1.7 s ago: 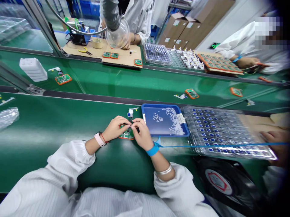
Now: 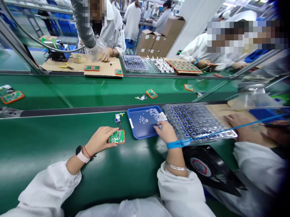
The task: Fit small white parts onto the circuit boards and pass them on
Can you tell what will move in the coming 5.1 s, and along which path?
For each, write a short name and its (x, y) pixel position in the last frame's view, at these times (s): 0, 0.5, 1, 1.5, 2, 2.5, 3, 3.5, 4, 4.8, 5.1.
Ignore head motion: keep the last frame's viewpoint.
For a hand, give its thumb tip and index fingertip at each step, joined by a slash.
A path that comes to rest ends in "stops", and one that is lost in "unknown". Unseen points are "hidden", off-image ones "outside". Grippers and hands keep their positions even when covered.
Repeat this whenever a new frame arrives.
green circuit board with orange rim: (117, 137) (106, 83) (87, 97) (75, 93) stops
green circuit board with orange rim: (151, 93) (151, 93) (151, 93) (151, 93) (151, 93) (151, 93) (118, 92) (112, 92) (98, 96) (112, 137) (113, 142)
left hand: (117, 147)/(119, 130) (102, 96)/(93, 87) (89, 102)/(84, 96) (94, 105)/(91, 99) (94, 105)/(93, 102) (118, 100)/(117, 95) (96, 98)/(95, 94) (104, 102)/(95, 95) (93, 104)/(86, 96) (107, 145)/(109, 131) (110, 151)/(114, 137)
right hand: (153, 126)/(154, 125) (163, 128)/(162, 125) (163, 126)/(161, 125) (152, 120)/(149, 119) (156, 122)/(151, 119) (154, 122)/(149, 120) (154, 121)/(151, 120) (153, 120)/(151, 121) (154, 120)/(152, 121) stops

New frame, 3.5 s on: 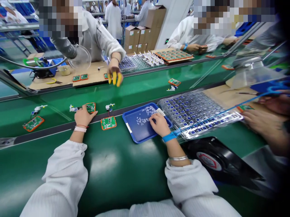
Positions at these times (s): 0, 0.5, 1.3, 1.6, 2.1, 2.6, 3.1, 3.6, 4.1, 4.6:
green circuit board with orange rim: (90, 108) (77, 115) (102, 154) (104, 159) (97, 166) (95, 168) (96, 166) (102, 159) (99, 161) (97, 163)
left hand: (97, 111)/(87, 106) (86, 115)/(77, 109) (106, 156)/(107, 141) (110, 163)/(112, 146) (109, 153)/(110, 149) (110, 150)/(111, 151) (110, 149)/(111, 151) (109, 149)/(111, 145) (109, 148)/(111, 146) (111, 149)/(112, 150)
right hand: (151, 119)/(149, 120) (152, 119)/(150, 120) (152, 119)/(152, 121) (151, 121)/(151, 122) (131, 131)/(131, 133) (112, 148)/(113, 151) (114, 147)/(114, 152) (151, 122)/(153, 125) (145, 124)/(146, 126) (113, 147)/(114, 150)

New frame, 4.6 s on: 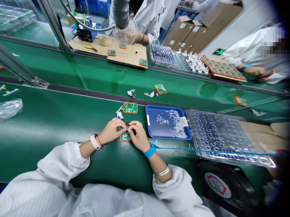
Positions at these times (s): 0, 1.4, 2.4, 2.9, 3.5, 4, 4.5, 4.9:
green circuit board with orange rim: (124, 134) (118, 87) (44, 69) stops
green circuit board with orange rim: (130, 107) (130, 107) (126, 134) (127, 133) (129, 132) (128, 134) (128, 134) (135, 127)
left hand: (127, 129)/(127, 131) (125, 95)/(123, 86) (129, 129)/(128, 130) (129, 131)/(129, 128) (130, 144)/(132, 127) (130, 129)/(131, 130) (129, 128)/(128, 130) (131, 133)/(134, 118)
right hand: (129, 129)/(129, 132) (170, 121)/(170, 123) (131, 129)/(130, 132) (144, 124)/(142, 127) (170, 121)/(171, 124) (132, 128)/(131, 131) (131, 129)/(131, 133) (171, 123)/(171, 125)

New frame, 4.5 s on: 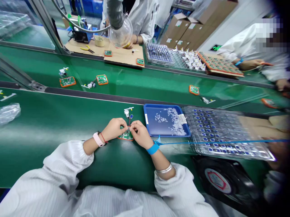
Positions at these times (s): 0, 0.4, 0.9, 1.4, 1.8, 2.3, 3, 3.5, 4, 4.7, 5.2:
green circuit board with orange rim: (126, 134) (132, 126) (118, 83) stops
green circuit board with orange rim: (102, 80) (102, 80) (102, 80) (81, 72) (125, 84) (128, 136) (128, 137) (129, 135) (129, 135) (127, 137) (127, 137)
left hand: (127, 128)/(127, 130) (130, 133)/(132, 118) (118, 86)/(114, 78) (89, 81)/(75, 74) (117, 97)/(112, 87) (126, 140)/(130, 132) (129, 131)/(130, 134) (130, 133)/(129, 131) (130, 132)/(130, 130) (130, 131)/(131, 133) (130, 131)/(131, 134)
right hand: (130, 129)/(129, 132) (170, 121)/(170, 123) (169, 120)/(168, 122) (169, 120)/(168, 122) (168, 119)/(167, 121) (134, 129)/(133, 132) (132, 132)/(132, 135) (170, 119)/(170, 122) (167, 119)/(167, 122) (133, 131)/(132, 133) (133, 132)/(133, 134)

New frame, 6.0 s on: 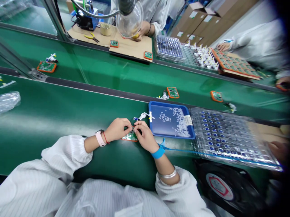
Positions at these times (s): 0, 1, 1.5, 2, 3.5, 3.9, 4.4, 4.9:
green circuit board with orange rim: (130, 136) (125, 78) (30, 61) stops
green circuit board with orange rim: (173, 92) (173, 92) (173, 92) (173, 92) (133, 133) (130, 132) (134, 130) (131, 130)
left hand: (131, 129)/(132, 132) (129, 86)/(120, 72) (130, 84)/(127, 83) (130, 82)/(131, 83) (132, 124)/(131, 125) (129, 123)/(129, 126) (128, 121)/(129, 120) (128, 121)/(129, 121)

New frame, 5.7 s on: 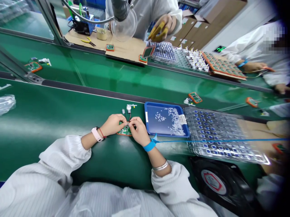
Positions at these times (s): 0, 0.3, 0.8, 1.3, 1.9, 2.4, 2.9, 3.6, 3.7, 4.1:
green circuit board with orange rim: (125, 130) (125, 130) (138, 127) (120, 66) (83, 74) stops
green circuit board with orange rim: (148, 52) (148, 52) (148, 52) (148, 52) (130, 104) (125, 128) (124, 130) (124, 128) stops
left hand: (127, 123)/(127, 126) (128, 127)/(127, 123) (132, 134)/(133, 119) (118, 75)/(112, 64) (129, 112)/(132, 99) (127, 134)/(129, 123) (127, 125)/(127, 126) (125, 124)/(125, 125) stops
right hand: (130, 124)/(130, 127) (131, 124)/(130, 126) (170, 117)/(169, 119) (168, 117)/(167, 120) (167, 116)/(165, 117) (132, 123)/(131, 126) (129, 124)/(129, 127) (137, 122)/(135, 124) (155, 118)/(153, 120) (167, 120)/(167, 122)

